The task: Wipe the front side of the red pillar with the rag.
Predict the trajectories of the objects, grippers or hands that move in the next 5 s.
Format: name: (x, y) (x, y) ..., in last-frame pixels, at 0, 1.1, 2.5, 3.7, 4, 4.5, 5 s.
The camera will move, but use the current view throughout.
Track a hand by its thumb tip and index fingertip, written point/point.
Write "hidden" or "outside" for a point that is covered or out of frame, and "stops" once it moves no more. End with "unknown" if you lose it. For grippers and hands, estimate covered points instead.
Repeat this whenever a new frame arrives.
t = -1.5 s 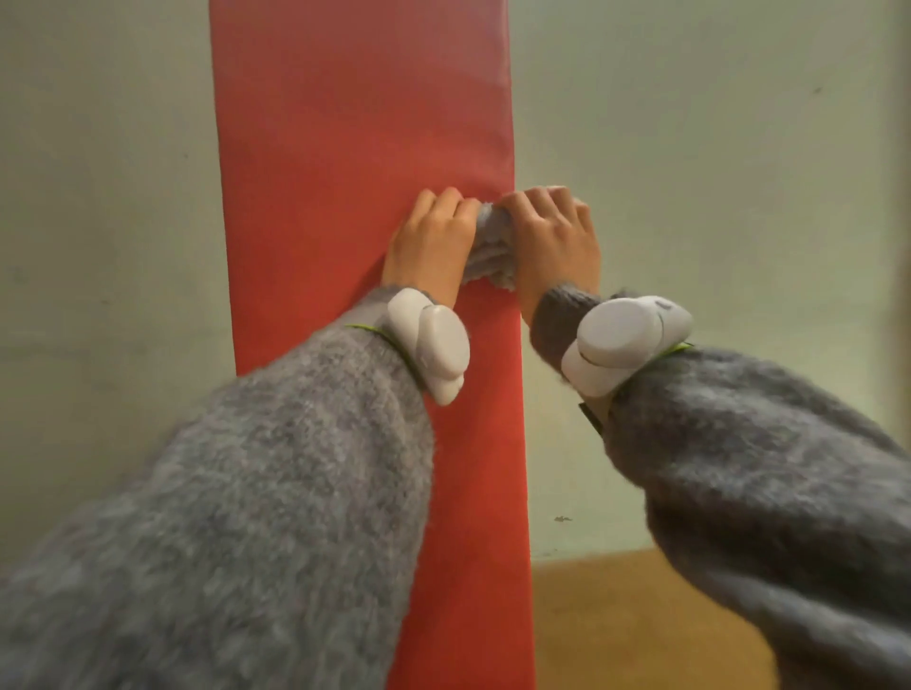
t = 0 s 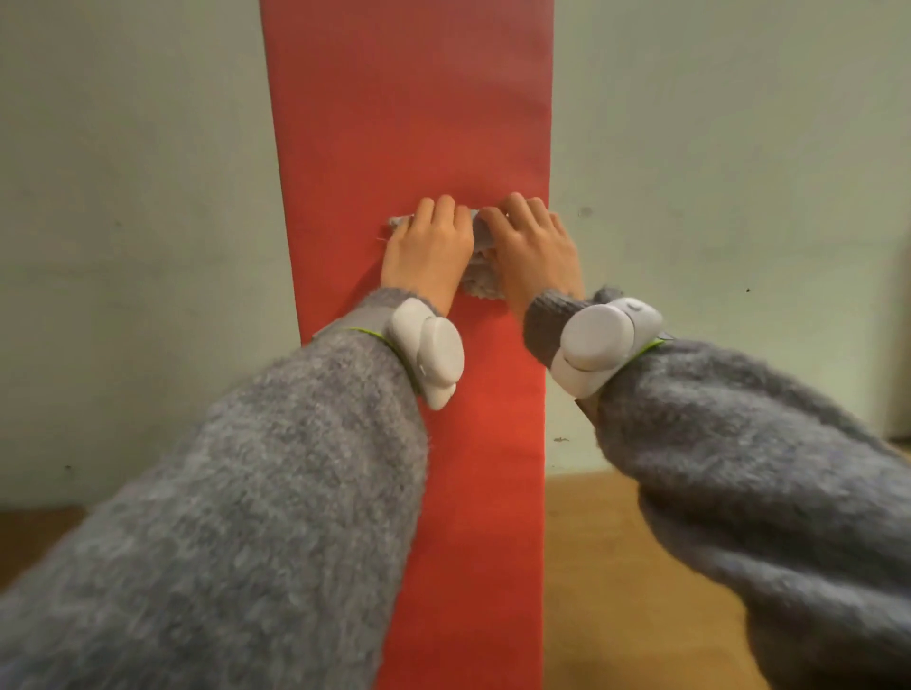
light gray rag: (483, 252) (460, 336) (391, 359) (369, 434) (357, 414) (332, 295) (340, 409)
left hand: (453, 240)/(452, 253) (431, 328)/(438, 337) (360, 356)/(369, 344) (346, 424)/(355, 417) (330, 367)/(340, 397) (291, 296)/(307, 285) (304, 408)/(317, 391)
right hand: (490, 249)/(488, 240) (475, 321)/(469, 312) (410, 351)/(403, 337) (386, 417)/(383, 410) (363, 380)/(361, 388) (346, 282)/(338, 269) (356, 401)/(349, 386)

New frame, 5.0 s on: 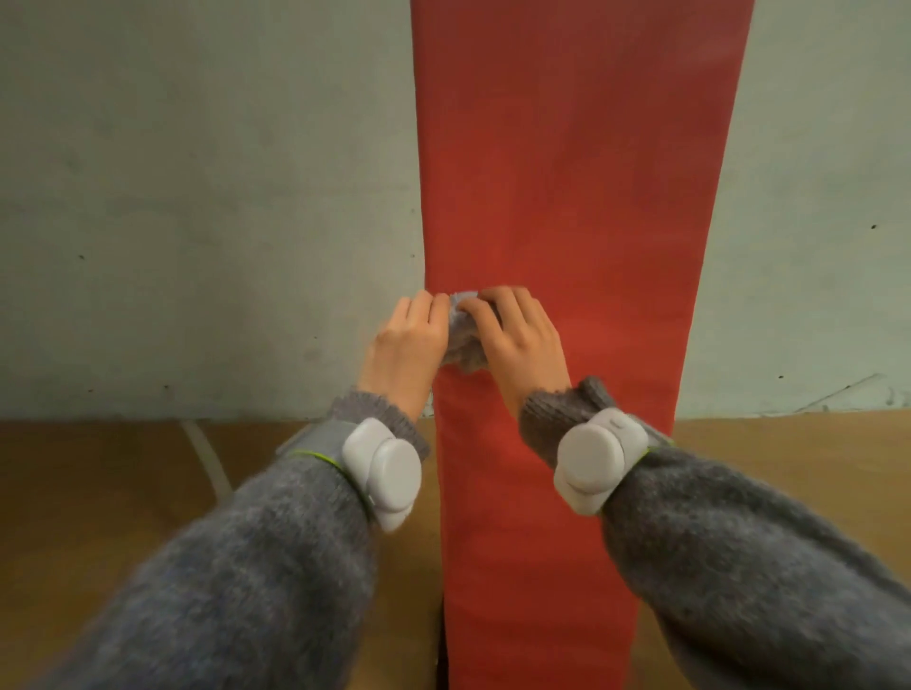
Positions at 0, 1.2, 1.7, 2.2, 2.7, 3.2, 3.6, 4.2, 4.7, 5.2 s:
light gray rag: (464, 327) (536, 446) (572, 298) (586, 452) (636, 289) (640, 462) (694, 253) (676, 460) (621, 451) (603, 407)
left hand: (429, 323)/(438, 307) (509, 432)/(513, 442) (541, 284)/(541, 293) (561, 433)/(558, 447) (604, 283)/(600, 298) (624, 429)/(610, 449) (662, 242)/(646, 259) (659, 443)/(652, 462) (598, 429)/(598, 443) (569, 406)/(581, 392)
right hand: (484, 318)/(473, 303) (550, 436)/(548, 431) (580, 296)/(590, 277) (576, 442)/(588, 426) (655, 286)/(644, 272) (650, 446)/(645, 437) (725, 228)/(704, 226) (688, 455)/(689, 447) (610, 441)/(630, 423) (631, 410)/(618, 401)

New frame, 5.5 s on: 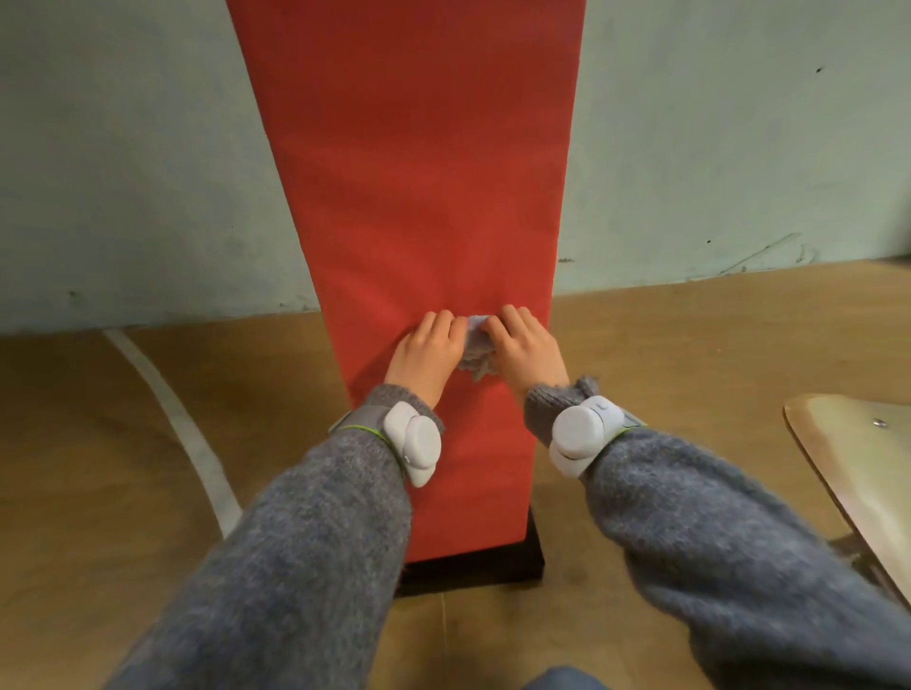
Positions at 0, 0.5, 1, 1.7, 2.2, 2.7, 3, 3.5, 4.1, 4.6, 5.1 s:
light gray rag: (478, 343) (459, 291) (449, 335) (440, 379) (419, 342) (416, 440) (416, 437) (406, 391) (426, 414) (458, 420) (469, 383)
left hand: (452, 339)/(456, 341) (429, 288)/(433, 291) (425, 330)/(429, 332) (412, 373)/(421, 378) (391, 347)/(401, 319) (391, 450)/(400, 425) (394, 446)/(405, 420) (381, 394)/(388, 375) (401, 422)/(409, 400) (427, 427)/(442, 403) (445, 397)/(453, 367)
right hand: (495, 334)/(490, 328) (481, 284)/(473, 264) (467, 362)/(469, 339) (450, 358)/(448, 355) (442, 340)/(435, 318) (428, 447)/(425, 422) (430, 444)/(423, 417) (427, 396)/(419, 371) (444, 414)/(433, 395) (479, 425)/(472, 403) (490, 387)/(484, 365)

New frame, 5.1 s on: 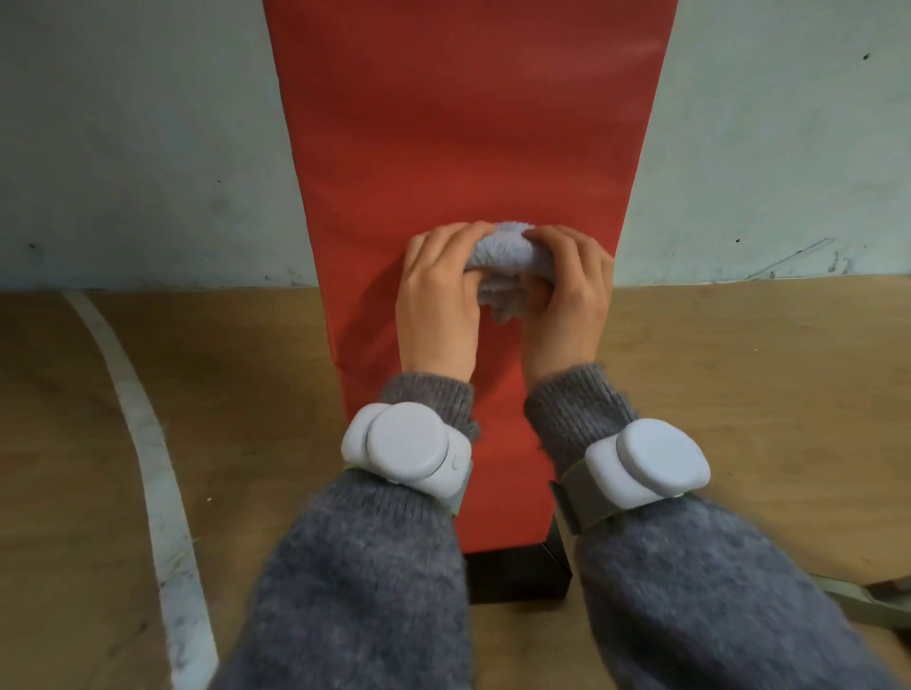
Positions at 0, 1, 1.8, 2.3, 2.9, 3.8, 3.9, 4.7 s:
light gray rag: (505, 260) (548, 278) (550, 302) (529, 436) (503, 396) (475, 428) (472, 434) (437, 437)
left hand: (468, 278)/(483, 233) (507, 290)/(523, 249) (508, 316)/(525, 277) (492, 440)/(513, 425) (459, 395)/(478, 375) (443, 421)/(461, 406) (442, 430)/(458, 416) (410, 466)/(417, 438)
right hand: (535, 270)/(530, 233) (574, 290)/(572, 251) (586, 311)/(573, 276) (554, 442)/(552, 423) (505, 401)/(524, 377) (470, 438)/(492, 401) (464, 442)/(490, 405) (455, 453)/(461, 415)

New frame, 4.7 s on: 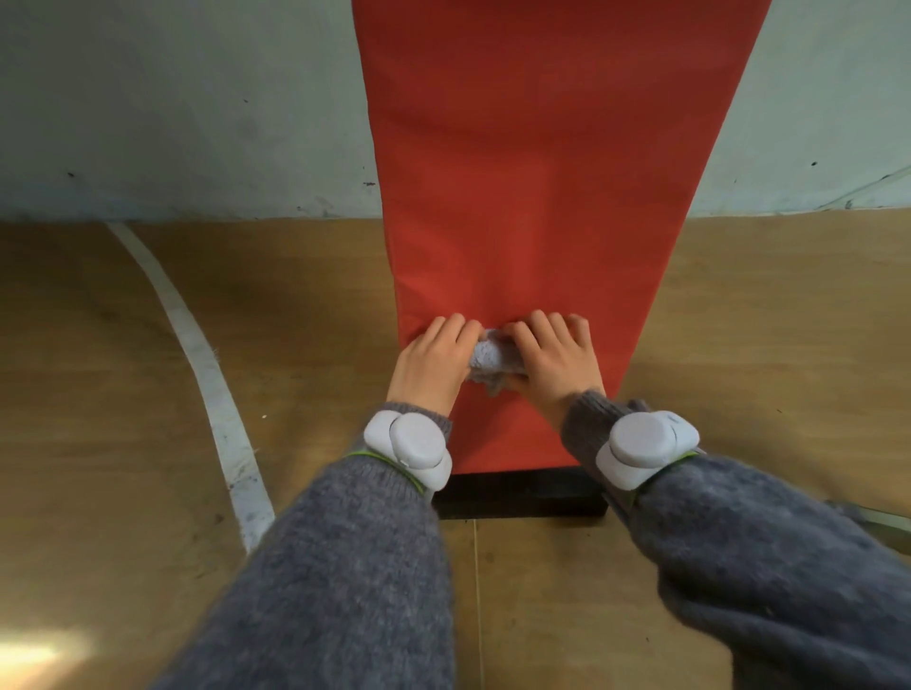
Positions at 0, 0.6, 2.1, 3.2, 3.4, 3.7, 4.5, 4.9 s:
light gray rag: (492, 356) (464, 272) (466, 378) (489, 386) (516, 334) (517, 406) (548, 346) (545, 424)
left hand: (465, 383)/(474, 354) (421, 282)/(436, 251) (429, 393)/(436, 377) (456, 369)/(457, 381) (478, 325)/(480, 335) (498, 385)/(490, 403) (520, 334)/(516, 347) (516, 416)/(524, 423)
right hand: (508, 373)/(518, 335) (485, 282)/(488, 247) (494, 366)/(493, 354) (517, 375)/(510, 365) (541, 334)/(537, 314) (542, 390)/(541, 389) (564, 346)/(569, 329) (562, 415)/(566, 410)

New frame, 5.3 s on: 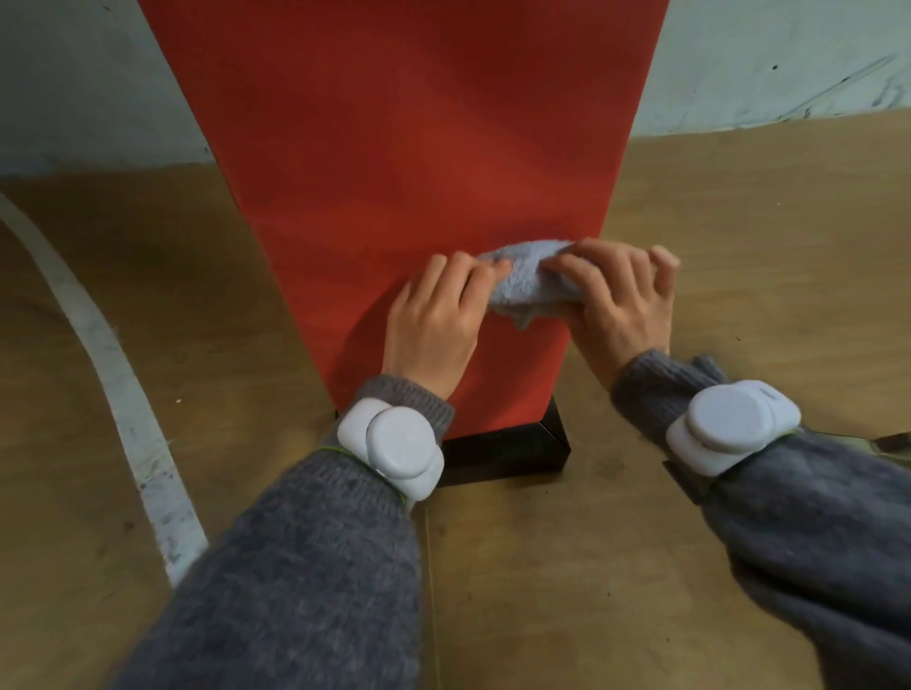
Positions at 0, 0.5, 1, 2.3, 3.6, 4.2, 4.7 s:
light gray rag: (528, 277) (526, 407) (521, 329) (437, 350) (402, 427) (357, 355) (376, 452)
left hand: (477, 268)/(486, 272) (502, 389)/(504, 409) (476, 322)/(483, 327) (394, 339)/(397, 355) (364, 427)/(376, 427) (304, 350)/(313, 358) (336, 442)/(352, 447)
right hand: (558, 275)/(559, 254) (547, 397)/(542, 388) (551, 322)/(551, 307) (467, 334)/(471, 331) (428, 399)/(430, 406) (396, 338)/(398, 332) (402, 421)/(405, 434)

